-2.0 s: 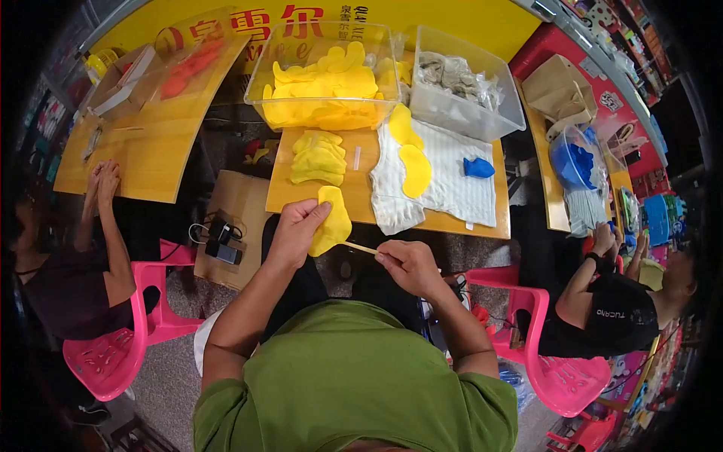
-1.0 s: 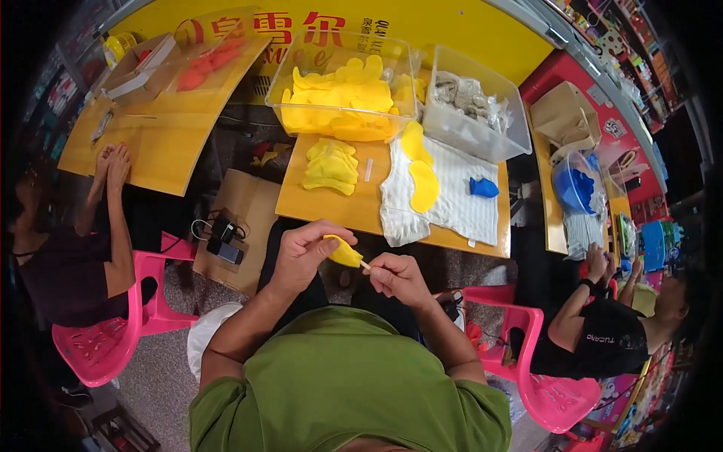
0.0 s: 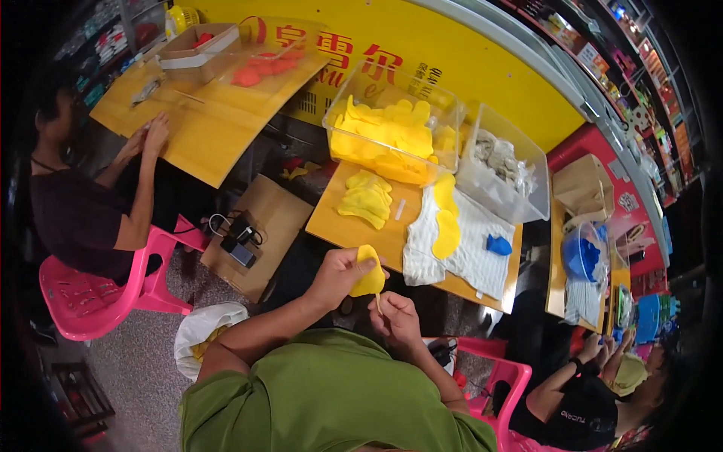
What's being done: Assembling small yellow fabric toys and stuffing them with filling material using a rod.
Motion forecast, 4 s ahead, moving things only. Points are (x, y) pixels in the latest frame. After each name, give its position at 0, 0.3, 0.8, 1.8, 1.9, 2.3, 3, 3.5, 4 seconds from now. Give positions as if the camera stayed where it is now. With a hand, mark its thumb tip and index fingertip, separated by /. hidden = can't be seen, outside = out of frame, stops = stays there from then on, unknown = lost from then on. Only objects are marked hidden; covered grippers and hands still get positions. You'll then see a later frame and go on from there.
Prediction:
yellow fabric toy shell: (369, 273) (334, 234) (360, 240) (386, 252) (389, 254) (402, 232) (400, 223) stops
thin wooden rod: (378, 303) (428, 244) (458, 238) stops
grey wad of filling material: hidden hidden hidden hidden hidden hidden (512, 173) (525, 157) (417, 242)
left hand: (372, 260)/(381, 263) (322, 215)/(333, 212) (349, 226)/(358, 221) (388, 247)/(381, 254) (390, 246)/(383, 253) (402, 240)/(394, 238) (390, 253)/(385, 230) (390, 251)/(387, 232) (408, 235)/(404, 234)
right hand: (381, 301)/(371, 310) (439, 266)/(439, 269) (399, 246)/(394, 247) (392, 256)/(394, 257) (393, 255)/(395, 256) (412, 241)/(413, 245) (507, 169)/(508, 169) (532, 152)/(528, 153) (422, 230)/(416, 227)

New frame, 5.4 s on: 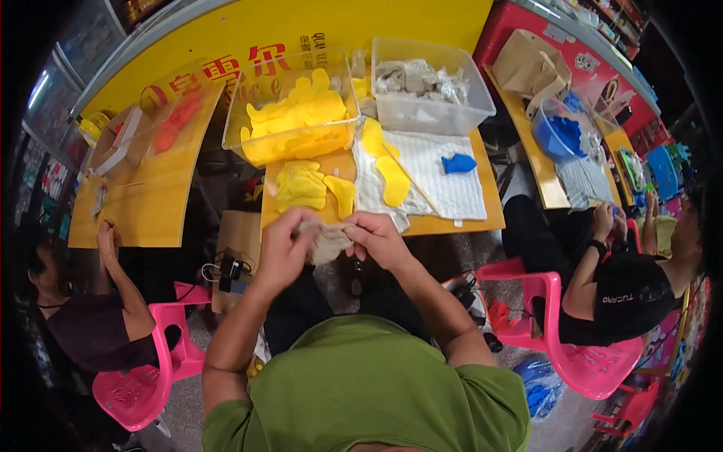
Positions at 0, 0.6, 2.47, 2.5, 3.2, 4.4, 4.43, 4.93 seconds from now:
grey wad of filling material: (327, 241) (317, 237) (334, 248) (335, 248) (341, 243) (354, 247) (353, 249) (368, 243)
left hand: (315, 225)/(314, 220) (300, 227)/(303, 222) (328, 235)/(322, 238) (328, 234)/(321, 238) (333, 237)/(328, 237) (346, 234)/(342, 238) (345, 233)/(341, 238) (337, 245)/(341, 237)
right hand: (346, 229)/(340, 233) (346, 228)/(345, 235) (339, 257)/(338, 241) (340, 259)/(338, 241) (355, 248)/(351, 232) (356, 247)/(359, 241) (358, 245)/(360, 239) (376, 236)/(372, 235)

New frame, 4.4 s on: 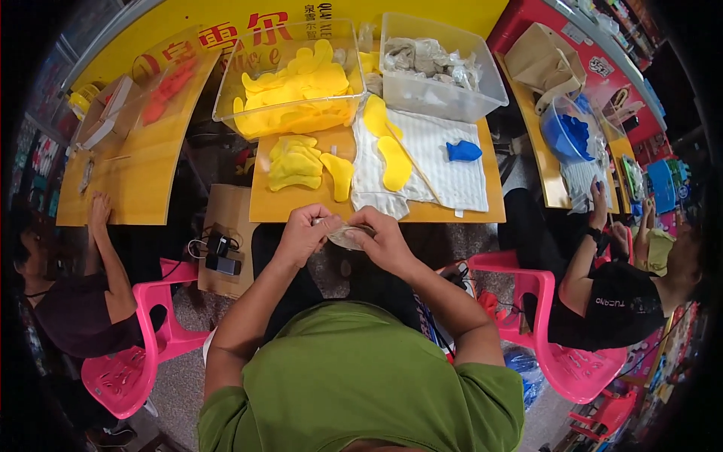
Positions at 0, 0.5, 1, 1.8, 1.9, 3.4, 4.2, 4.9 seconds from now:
yellow fabric toy shell: (339, 174) (339, 174) (339, 174) hidden hidden (356, 185) (358, 198) (355, 199)
grey wad of filling material: (347, 235) (363, 230) (345, 244) (385, 216) (384, 216) (375, 225) (373, 231) (370, 236)
left hand: (339, 217)/(335, 223) (329, 230)/(334, 221) (343, 238)/(343, 239) (357, 169)/(341, 174) (355, 169)/(341, 174) (351, 204)/(348, 201) (356, 213)/(355, 209) (351, 207)/(348, 202)
right hand: (352, 232)/(355, 225) (372, 223)/(368, 221) (352, 257)/(350, 237) (390, 201)/(379, 210) (390, 201)/(379, 210) (375, 209)/(368, 218) (365, 213)/(367, 206) (367, 212)/(364, 212)

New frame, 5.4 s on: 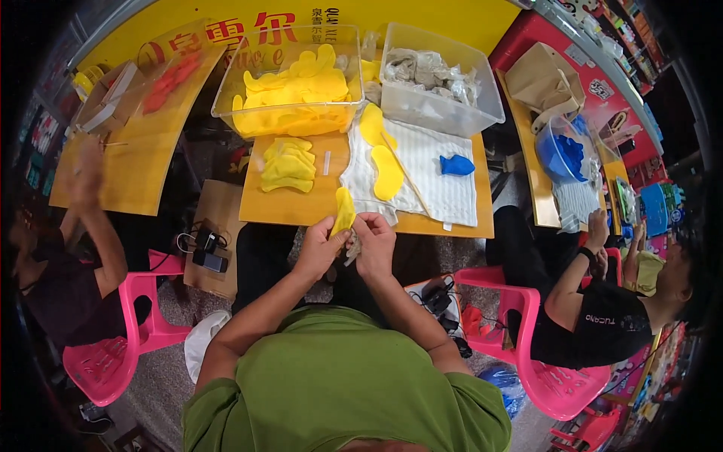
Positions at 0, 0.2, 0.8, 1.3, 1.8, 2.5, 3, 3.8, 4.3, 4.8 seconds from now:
yellow fabric toy shell: (343, 212) (341, 216) (331, 227) (330, 232) (342, 227) (331, 232) (337, 222) (344, 232) (333, 225) (336, 223)
grey wad of filling material: (352, 245) (357, 251) (350, 244) (347, 238) (358, 239) (352, 238) (347, 247) (339, 263) (340, 256) (344, 252)
left hand: (350, 231)/(353, 228) (349, 229)/(351, 218) (325, 210)/(338, 210) (321, 219)/(336, 205) (338, 242)/(325, 233) (336, 245)/(331, 248) (333, 231)/(332, 234) (340, 234)/(341, 221) (336, 231)/(329, 223) (336, 231)/(329, 221)
right hand: (355, 219)/(357, 215) (354, 230)/(354, 219) (350, 235)/(349, 229) (345, 235)/(346, 222) (351, 239)/(353, 228) (343, 237)/(350, 230) (338, 251)/(334, 232) (349, 236)/(352, 240) (342, 240)/(341, 236) (349, 232)/(352, 232)

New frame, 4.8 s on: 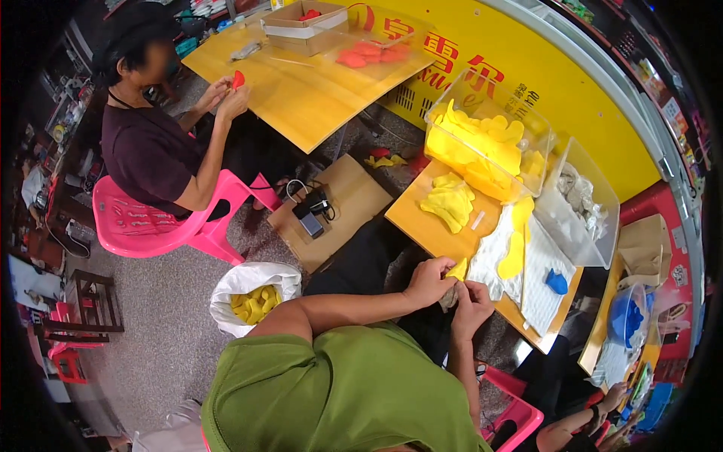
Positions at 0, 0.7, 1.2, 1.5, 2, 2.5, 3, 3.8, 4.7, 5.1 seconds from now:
yellow fabric toy shell: (458, 271) (456, 273) (454, 275) (452, 268) (451, 269) (456, 270) (459, 269) (479, 265) (462, 269) (465, 274)
grey wad of filling material: (448, 297) (440, 297) (441, 303) (445, 294) (441, 302) (452, 290) (451, 294) (475, 280) (470, 253) (477, 257)
left hand: (454, 278)/(453, 266) (448, 275)/(449, 267) (452, 279)/(456, 265) (448, 267)/(450, 255) (446, 266)/(452, 252) (451, 269)/(451, 254) (458, 280)/(457, 256) (461, 264)/(461, 259) (456, 255)/(458, 241) (463, 258)/(458, 254)
right hand: (462, 285)/(464, 286) (456, 285)/(455, 289) (455, 288)/(455, 291) (455, 289)/(460, 291) (449, 294)/(453, 296) (444, 291)/(457, 281) (455, 289)/(459, 279) (469, 277)/(479, 266) (469, 252)/(477, 247) (481, 255)/(483, 249)

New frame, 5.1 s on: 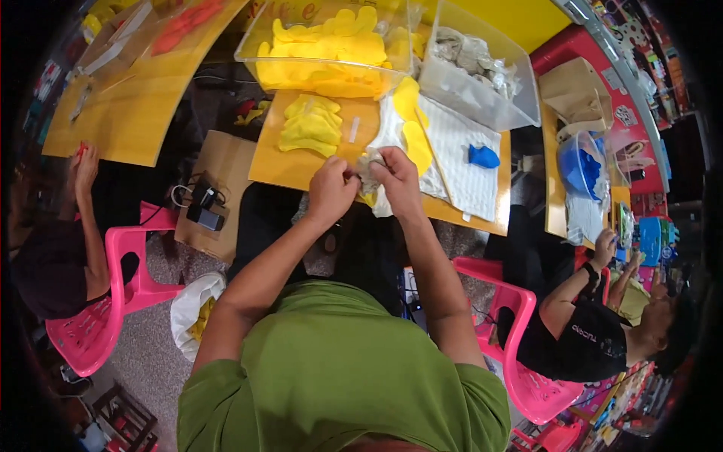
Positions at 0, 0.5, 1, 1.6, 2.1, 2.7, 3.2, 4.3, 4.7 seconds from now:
yellow fabric toy shell: (365, 194) (368, 174) (346, 163) (336, 163) (349, 176) (344, 181) (339, 179) (355, 175) (360, 181)
grey wad of filling material: (369, 171) (381, 188) (361, 183) (348, 170) (355, 180) (347, 179) (342, 174) (355, 184) (362, 193)
left hand: (355, 178)/(348, 176) (364, 181)/(363, 182) (348, 170)/(344, 170) (337, 172)/(334, 170) (349, 173)/(347, 176) (338, 172)/(334, 172) (333, 170)/(328, 170) (342, 181)/(338, 179) (348, 186)/(344, 187)
right hand: (372, 166)/(372, 158) (381, 191)/(384, 185) (362, 186)/(367, 184) (351, 170)/(356, 168) (356, 185)/(358, 176) (351, 188)/(355, 180) (346, 180)/(349, 172) (354, 180)/(365, 170) (360, 190)/(365, 185)

